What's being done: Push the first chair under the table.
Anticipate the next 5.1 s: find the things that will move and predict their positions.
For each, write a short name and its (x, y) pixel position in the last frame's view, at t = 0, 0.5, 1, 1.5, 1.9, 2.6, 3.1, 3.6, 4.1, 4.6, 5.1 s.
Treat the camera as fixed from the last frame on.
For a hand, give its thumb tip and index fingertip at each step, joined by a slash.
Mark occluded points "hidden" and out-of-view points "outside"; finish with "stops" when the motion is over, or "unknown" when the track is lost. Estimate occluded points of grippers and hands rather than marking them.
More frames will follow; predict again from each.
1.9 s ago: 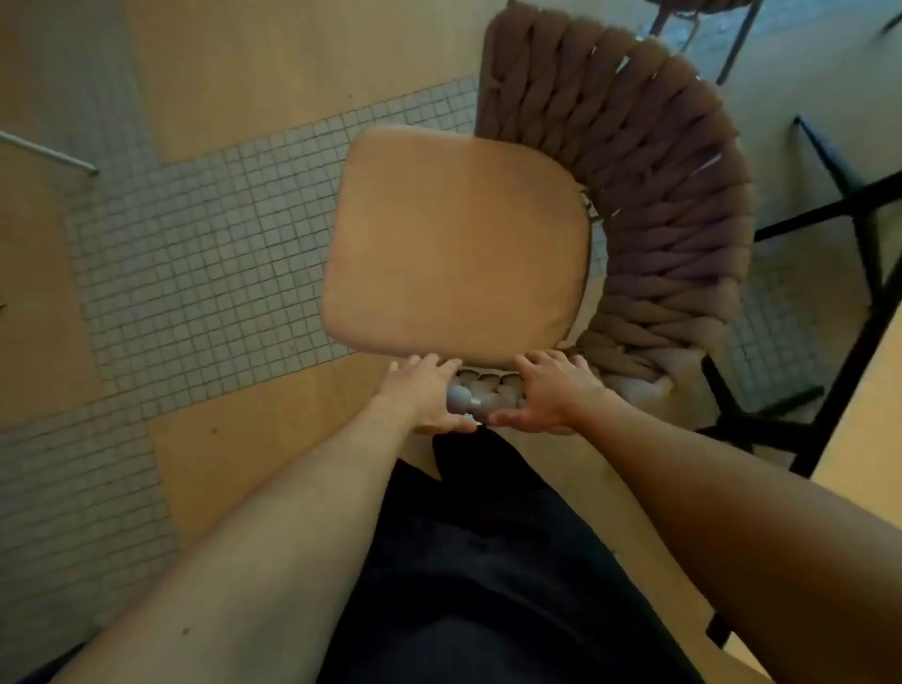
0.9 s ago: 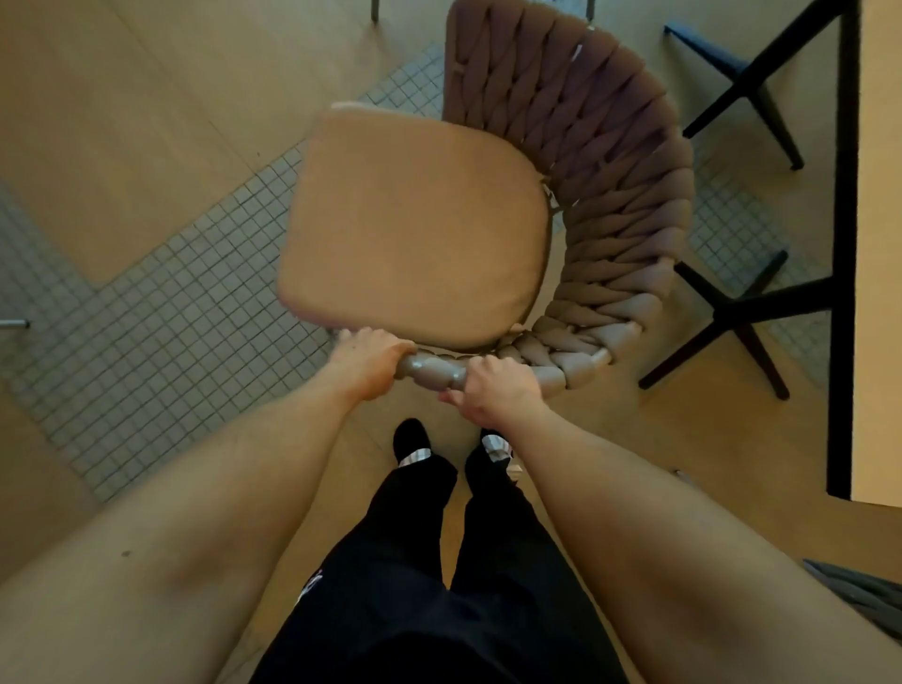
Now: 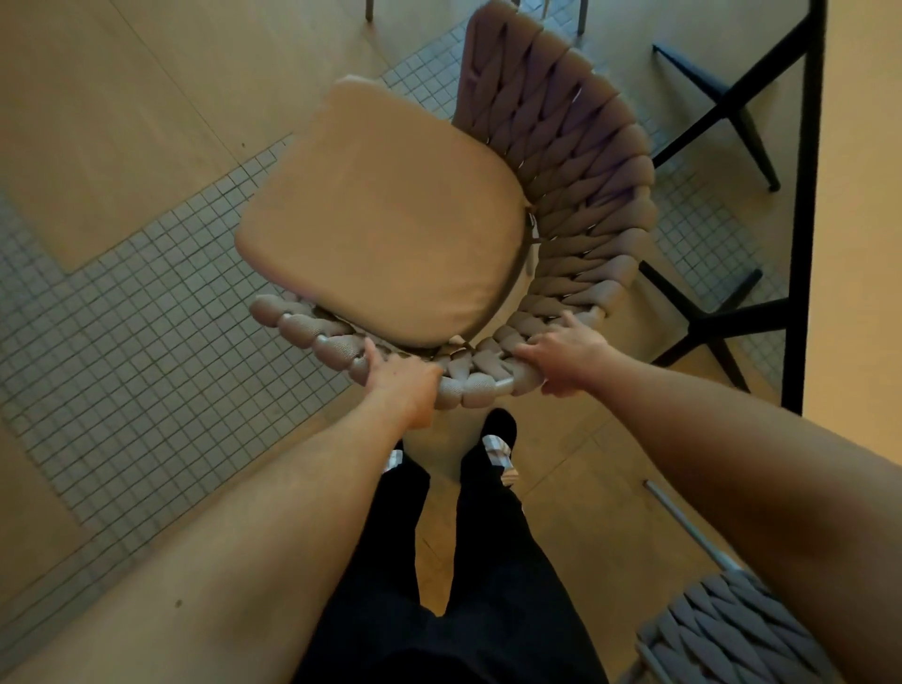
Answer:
woven-back chair with tan cushion: (430, 226) (430, 229) (428, 231) (449, 234) (449, 234) (449, 230) (448, 229) (476, 228) (478, 238) (478, 242) (469, 243)
left hand: (422, 404)/(429, 386) (507, 399)/(507, 364) (475, 381)/(490, 364) (358, 363)/(371, 353) (322, 355)/(319, 331) (522, 402)/(522, 369) (504, 389)/(518, 374) (364, 340)/(382, 321) (361, 347)/(360, 317) (465, 397)/(476, 376) (432, 372)/(446, 368)
right hand: (541, 390)/(520, 354) (635, 276)/(599, 234) (610, 306)/(604, 268) (527, 390)/(549, 353) (480, 409)/(500, 369) (627, 341)/(586, 307) (610, 334)/(606, 295) (465, 405)/(496, 370) (469, 414)/(479, 381) (549, 411)/(562, 373) (500, 404)/(526, 380)

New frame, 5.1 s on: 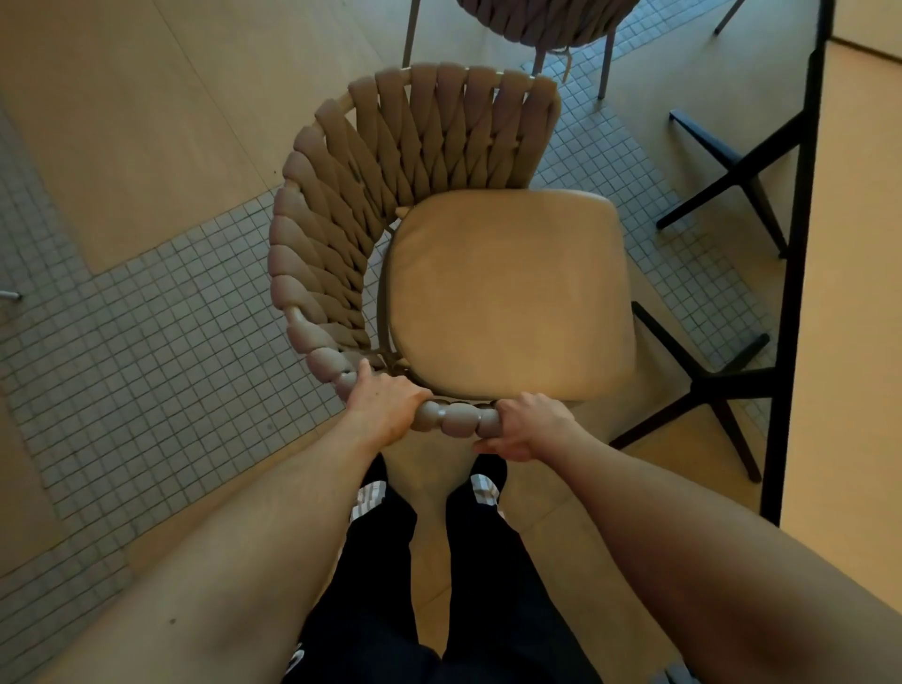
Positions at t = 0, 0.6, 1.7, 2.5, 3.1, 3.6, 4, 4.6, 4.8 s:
woven-back chair with tan cushion: (465, 282) (434, 288) (433, 268) (433, 268) (433, 268) (434, 271) (456, 276) (527, 297) (543, 300)
left hand: (408, 405)/(424, 403) (339, 408)/(354, 383) (235, 324)/(247, 268) (173, 219)/(230, 177) (224, 197)/(297, 178) (259, 167)/(305, 181) (301, 159)/(321, 171) (393, 178)/(409, 189) (414, 184)/(433, 194)
right hand: (473, 445)/(503, 423) (395, 450)/(436, 425) (243, 360)/(319, 331) (166, 259)/(259, 283) (206, 231)/(283, 276) (228, 235)/(268, 270) (263, 237)/(294, 264) (358, 254)/(382, 280) (381, 260)/(407, 284)

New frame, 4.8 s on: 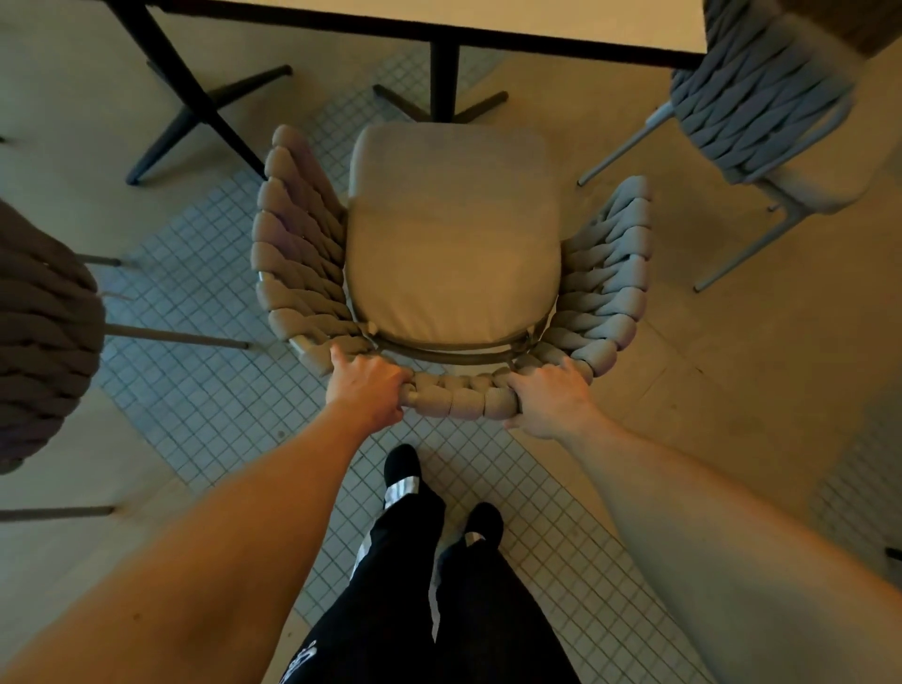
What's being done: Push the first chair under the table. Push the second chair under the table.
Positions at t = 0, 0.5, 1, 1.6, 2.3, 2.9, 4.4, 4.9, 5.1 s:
woven-back chair with tan cushion: (452, 268) (448, 240) (449, 236) (438, 215) stops
woven-back chair with tan cushion: (45, 331) (45, 331) (45, 331) (45, 331) (45, 331) (45, 331) outside outside outside
left hand: (401, 408)/(402, 387) (393, 362)/(402, 338) (408, 355)/(394, 317) (328, 368)/(287, 326) (58, 392)/(11, 369) outside outside outside outside
right hand: (497, 422)/(506, 392) (487, 379)/(503, 353) (468, 373)/(490, 330) (392, 366)/(406, 309) (102, 358)/(112, 288) outside outside outside outside

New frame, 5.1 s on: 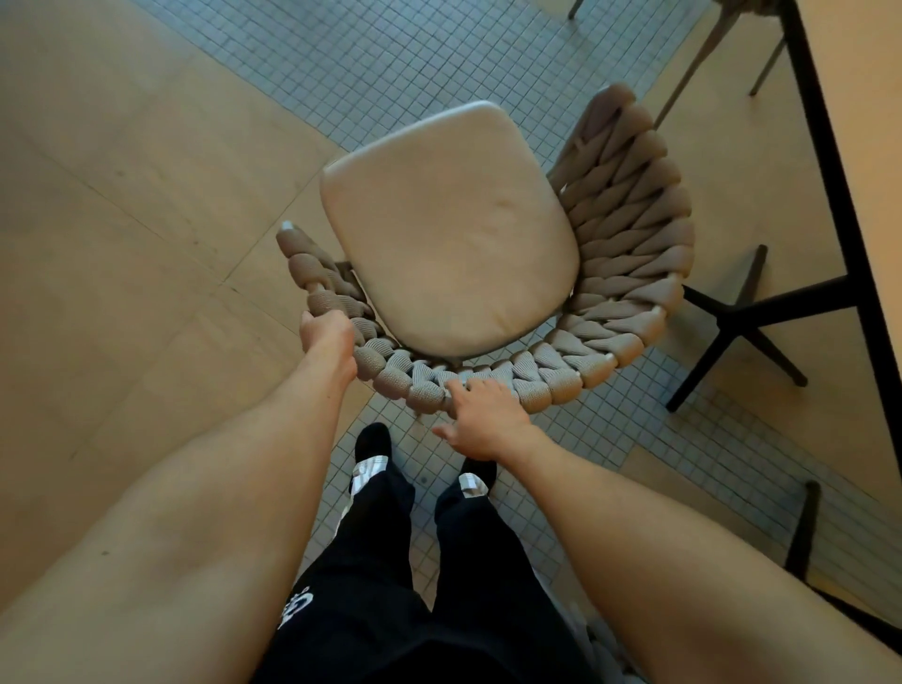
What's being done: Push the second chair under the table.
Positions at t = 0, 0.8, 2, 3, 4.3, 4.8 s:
woven-back chair with tan cushion: (472, 254) (467, 255) (468, 265) (468, 263) (474, 279) (467, 276)
left hand: (339, 318)/(318, 307) (492, 385)/(464, 390) (353, 333)/(312, 333) (488, 397)/(439, 407) (343, 322)/(301, 296) (297, 335)/(276, 277)
right hand: (431, 425)/(450, 391) (607, 377)/(601, 329) (462, 434)/(465, 397) (615, 357)/(612, 330) (419, 451)/(465, 405) (320, 404)/(387, 364)

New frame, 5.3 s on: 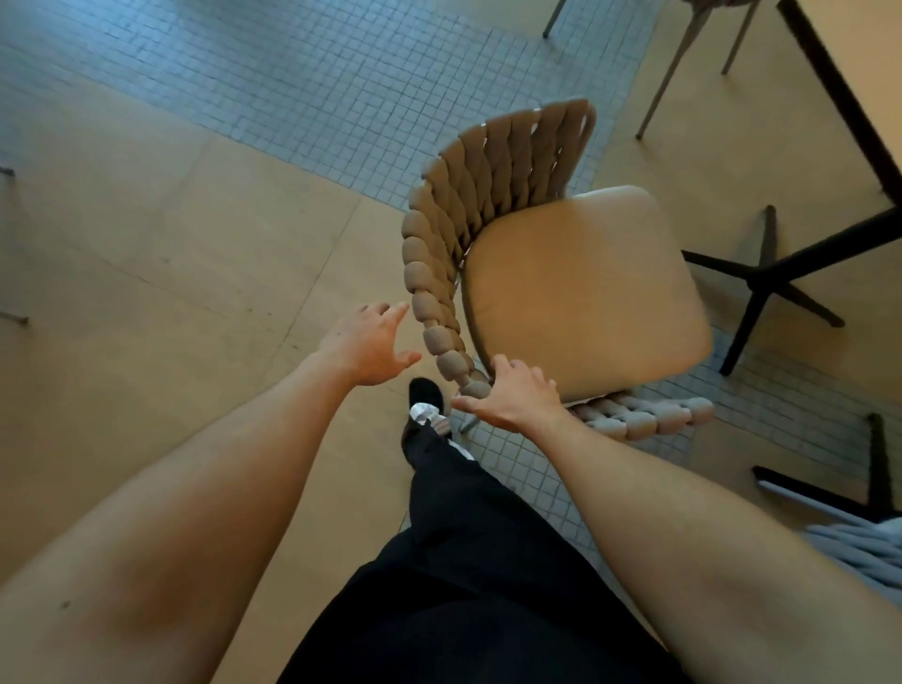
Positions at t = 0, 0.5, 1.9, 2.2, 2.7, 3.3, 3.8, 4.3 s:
woven-back chair with tan cushion: (550, 289) (550, 289) (576, 294) (604, 300) (652, 311) (659, 320) stops
left hand: (420, 349)/(402, 295) (419, 311)/(434, 254) (457, 250)/(473, 261) (501, 255)/(516, 267) (572, 268)/(584, 276) (591, 290)/(614, 279) (629, 234)/(624, 227) (567, 138)/(568, 121)
right hand: (451, 396)/(497, 366) (428, 360)/(484, 352) (465, 323)/(493, 334) (511, 331)/(537, 342) (589, 340)/(614, 353) (610, 348)/(636, 359) (626, 295)/(652, 305) (594, 185)/(624, 188)

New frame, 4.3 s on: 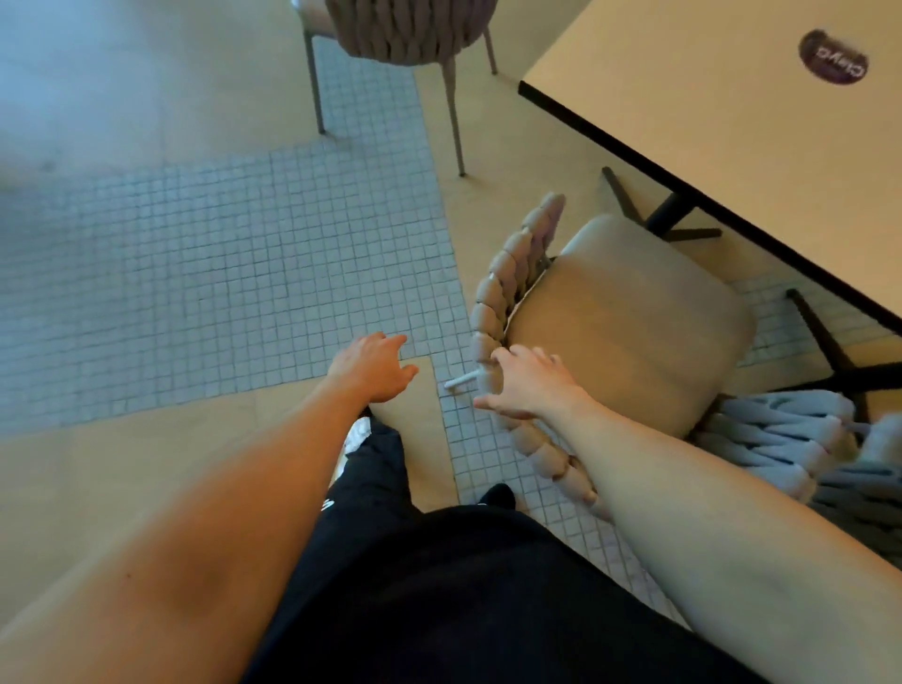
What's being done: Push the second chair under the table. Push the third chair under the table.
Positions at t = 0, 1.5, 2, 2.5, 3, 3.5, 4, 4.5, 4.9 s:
woven-back chair with beige cushion: (402, 28) (402, 28) (402, 28) (402, 28) outside outside outside outside outside
left hand: (416, 364)/(403, 331) (251, 53)/(243, 41) outside outside outside outside outside outside outside
right hand: (471, 398)/(495, 359) (303, 70)/(335, 53) outside outside outside outside outside outside outside

